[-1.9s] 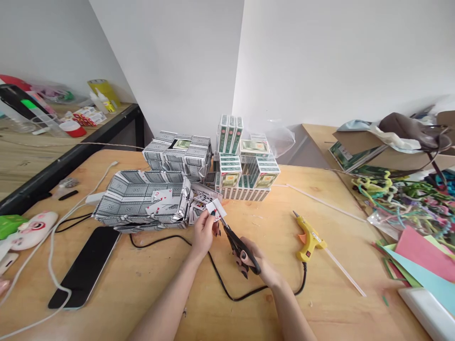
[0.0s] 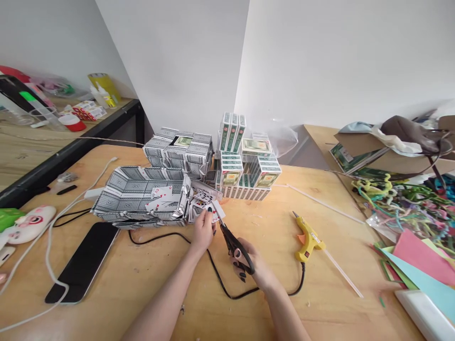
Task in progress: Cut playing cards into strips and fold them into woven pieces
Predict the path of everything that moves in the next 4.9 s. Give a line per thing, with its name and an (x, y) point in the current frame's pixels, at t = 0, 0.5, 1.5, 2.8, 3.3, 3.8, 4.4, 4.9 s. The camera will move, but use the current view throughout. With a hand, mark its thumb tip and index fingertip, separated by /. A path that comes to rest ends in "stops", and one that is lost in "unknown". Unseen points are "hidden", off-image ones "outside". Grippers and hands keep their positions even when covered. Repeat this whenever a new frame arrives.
black-handled scissors: (234, 245) (234, 245) (233, 246) (251, 231) (252, 232) (253, 232) (254, 233) (255, 235)
folded playing card piece: (213, 211) (213, 211) (213, 212) (220, 217) (227, 211) (209, 223) (201, 218) (201, 218)
narrow playing card strip: (219, 209) (220, 210) (219, 210) (221, 209) (227, 209) (209, 212) (186, 182) (140, 194)
left hand: (212, 213)/(212, 219) (213, 213)/(213, 219) (213, 214)/(212, 219) (225, 220)/(220, 228) (223, 212)/(224, 209) (214, 228)/(209, 230) (183, 190)/(189, 190) (224, 201)/(228, 198)
right hand: (233, 252)/(236, 252) (233, 252)/(236, 254) (229, 249)/(238, 254) (244, 234)/(251, 241) stops

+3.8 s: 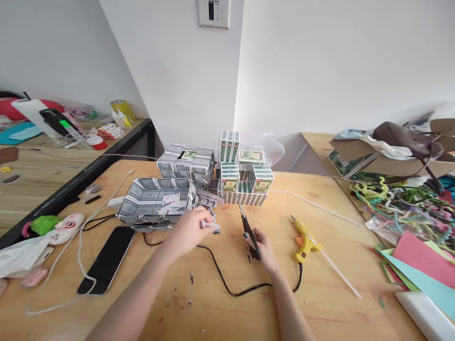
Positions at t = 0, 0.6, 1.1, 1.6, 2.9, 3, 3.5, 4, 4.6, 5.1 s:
narrow playing card strip: (213, 216) (192, 189) (155, 201) stops
red-suit playing card: hidden hidden hidden hidden (239, 229) (239, 227) (249, 212) (238, 214) (227, 217) (227, 220)
red diamonds playing card: hidden hidden hidden hidden hidden hidden (228, 229) (222, 241) stops
left hand: (216, 228)/(212, 229) (190, 196)/(195, 196) (226, 206)/(230, 203) (222, 206)/(226, 203) (228, 229)/(230, 225) (229, 224)/(230, 223) (226, 217)/(228, 220) (238, 233)/(232, 207) (235, 234)/(230, 207) (234, 222)/(231, 220)
right hand: (245, 235)/(251, 241) (246, 235)/(251, 241) (245, 234)/(251, 240) (254, 237)/(259, 240) (247, 231)/(246, 230) (247, 227)/(247, 226) (256, 216)/(256, 220) (244, 222)/(241, 221) (239, 224)/(231, 222) (229, 230)/(228, 224)

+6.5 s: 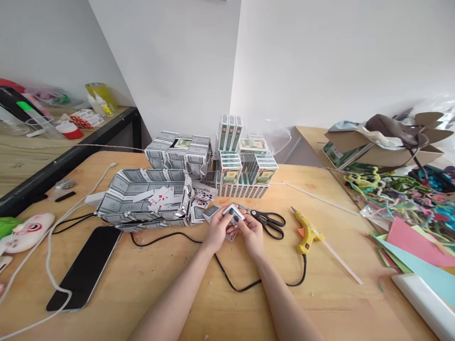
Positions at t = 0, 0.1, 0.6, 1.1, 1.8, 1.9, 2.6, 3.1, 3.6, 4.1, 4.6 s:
left hand: (235, 213)/(237, 205) (235, 213)/(236, 206) (233, 210)/(233, 211) (235, 212)/(234, 215) (229, 209)/(236, 206) (228, 208)/(235, 206) (232, 210)/(238, 208) (234, 211)/(236, 211) stops
right hand: (238, 219)/(233, 214) (237, 219)/(233, 211) (233, 222)/(229, 226) (232, 225)/(225, 223) (235, 220)/(229, 222) (234, 220)/(228, 224) (235, 223)/(231, 232) stops

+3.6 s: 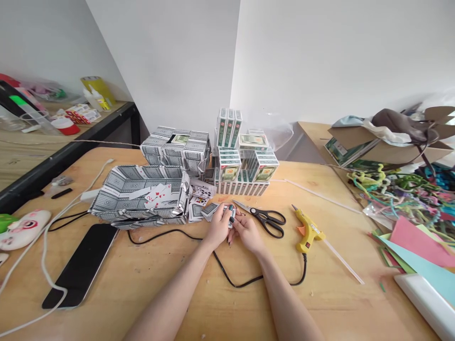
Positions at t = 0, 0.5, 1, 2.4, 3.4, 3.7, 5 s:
left hand: (232, 209)/(235, 210) (233, 209)/(235, 209) (235, 210)/(237, 210) (229, 206)/(239, 207) (231, 207)/(239, 205) (231, 206)/(239, 205) (228, 209)/(226, 220)

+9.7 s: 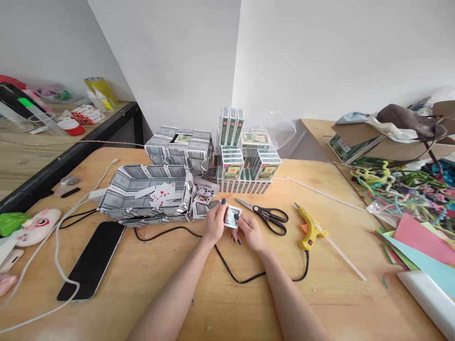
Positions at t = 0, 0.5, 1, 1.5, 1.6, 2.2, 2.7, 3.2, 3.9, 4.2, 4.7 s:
left hand: (226, 204)/(227, 215) (227, 208)/(221, 219) (229, 208)/(226, 218) (231, 210)/(229, 219) (232, 209)/(230, 219) (234, 212)/(230, 221) (234, 215)/(229, 226) (233, 216)/(229, 230) (231, 213)/(225, 222) stops

